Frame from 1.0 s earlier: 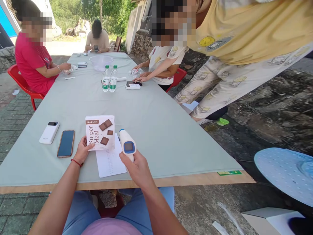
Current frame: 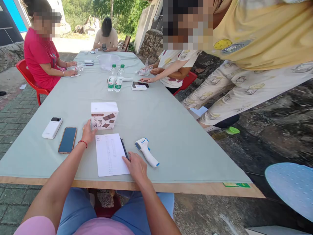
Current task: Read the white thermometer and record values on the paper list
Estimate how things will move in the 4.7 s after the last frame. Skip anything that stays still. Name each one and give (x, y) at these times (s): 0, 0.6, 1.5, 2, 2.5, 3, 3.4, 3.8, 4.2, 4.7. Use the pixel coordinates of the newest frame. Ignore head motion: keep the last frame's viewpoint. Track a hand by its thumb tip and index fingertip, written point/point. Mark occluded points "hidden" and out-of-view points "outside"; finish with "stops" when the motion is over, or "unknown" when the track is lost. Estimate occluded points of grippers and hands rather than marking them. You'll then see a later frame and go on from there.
black pen: (125, 149) (144, 151) (130, 156) (129, 157) (128, 156) (128, 156) (127, 156) (128, 156) (127, 155) (125, 154)
left hand: (98, 129)/(93, 119) (110, 178)/(108, 157) (111, 167)/(110, 157) stops
right hand: (125, 157)/(127, 154) (134, 152)/(135, 154) (120, 154)/(120, 155) stops

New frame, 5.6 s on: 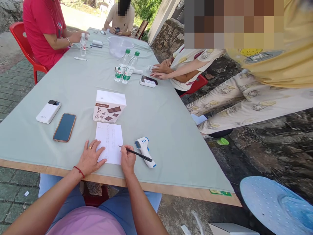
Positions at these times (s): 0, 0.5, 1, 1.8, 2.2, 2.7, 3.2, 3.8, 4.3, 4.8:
white Super Meal box: (109, 107) (109, 107) (108, 110) (107, 115) stops
white and blue infrared thermometer: (145, 151) (145, 151) (141, 147) (119, 134) (113, 135) (112, 134) (111, 133) (113, 134) (123, 146) (132, 156)
black pen: (135, 153) (114, 142) (106, 136) stops
left hand: (105, 159)/(105, 149) (98, 140)/(93, 127) unknown
right hand: (123, 147)/(122, 149) (114, 148)/(114, 144) (138, 151)/(144, 149) (113, 136)/(113, 137) (107, 136)/(107, 139) (106, 134)/(105, 139) (105, 134)/(104, 138) (106, 135)/(104, 136) (109, 151)/(107, 149) (115, 158)/(111, 156)

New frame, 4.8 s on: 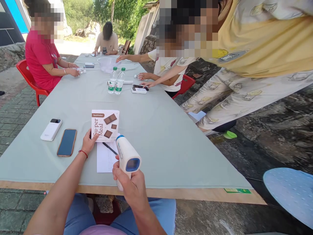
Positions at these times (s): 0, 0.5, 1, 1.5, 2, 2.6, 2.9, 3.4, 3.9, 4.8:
white Super Meal box: (105, 125) (106, 116) stops
white and blue infrared thermometer: (127, 161) (142, 150) (142, 150) (146, 156) stops
black pen: (110, 149) (110, 149) (110, 149) (115, 145) (130, 162) (127, 158) (127, 159) (127, 158) (129, 159) (131, 158)
left hand: (99, 134)/(97, 129) (101, 125)/(96, 117) (97, 127)/(90, 115) (110, 172)/(113, 162) (112, 173)/(115, 164) stops
right hand: (116, 166)/(113, 165) (141, 154)/(144, 150) (133, 154)/(135, 148) (123, 153)/(123, 154) (123, 158)/(122, 156) (121, 158)/(121, 159) stops

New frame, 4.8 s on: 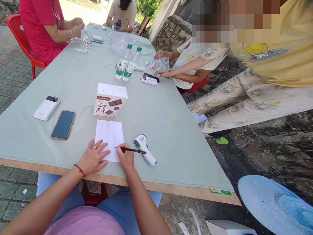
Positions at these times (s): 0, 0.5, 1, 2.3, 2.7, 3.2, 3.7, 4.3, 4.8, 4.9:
white Super Meal box: (111, 100) (111, 100) (111, 100) (111, 100) (111, 100) (111, 100) (111, 100) (107, 97) (112, 96) (109, 93)
white and blue infrared thermometer: (145, 149) (145, 149) (145, 149) (145, 149) (145, 149) (146, 135) (140, 136) (128, 119) stops
black pen: (131, 149) (132, 150) (130, 150) (138, 145) (109, 136) (106, 134) stops
right hand: (118, 148)/(118, 149) (119, 147)/(119, 148) (119, 148)/(118, 148) (125, 144)/(122, 146) (115, 138)/(113, 133) (141, 135)/(146, 131) (135, 140)/(135, 137) (119, 125)/(118, 129) stops

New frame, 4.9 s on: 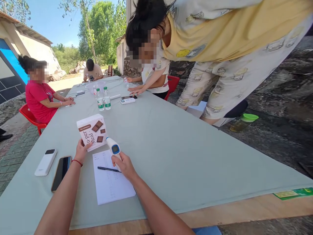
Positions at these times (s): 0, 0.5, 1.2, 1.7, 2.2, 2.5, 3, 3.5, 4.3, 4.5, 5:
white Super Meal box: (92, 133) (97, 141) (98, 143) (100, 143) (100, 143) (100, 143) (101, 142) (101, 142) (93, 139) (94, 139) (100, 137)
white and blue infrared thermometer: (113, 148) (110, 151) (106, 148) (108, 147) (108, 148) (108, 148) (108, 147) (107, 148) (100, 180) (117, 173) (146, 156)
left hand: (92, 143)/(88, 138) (96, 152)/(92, 144) (97, 153)/(95, 146) (97, 153)/(95, 146) (97, 153)/(95, 146) (97, 153)/(96, 146) (98, 153)/(96, 146) (97, 152)/(96, 145) (90, 148)/(89, 142) (90, 149)/(89, 143) (95, 148)/(93, 145)
right hand: (112, 157)/(114, 162) (109, 159)/(112, 164) (105, 152)/(106, 157) (106, 153)/(106, 156) (106, 153)/(106, 155) (106, 153)/(106, 156) (106, 152)/(106, 155) (105, 153)/(106, 156) (100, 195)/(101, 198) (118, 181)/(119, 173) (150, 163)/(154, 159)

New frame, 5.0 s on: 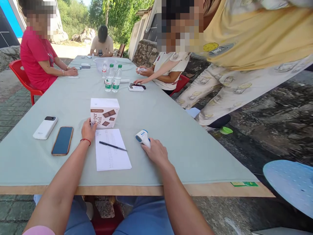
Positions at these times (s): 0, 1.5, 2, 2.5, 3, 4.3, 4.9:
white and blue infrared thermometer: (144, 138) (147, 146) stops
black pen: (113, 146) (131, 157) stops
left hand: (96, 123)/(94, 120) (123, 186)/(120, 170) (123, 186)/(120, 169) unknown
right hand: (144, 145)/(147, 143) (122, 156)/(121, 156) stops

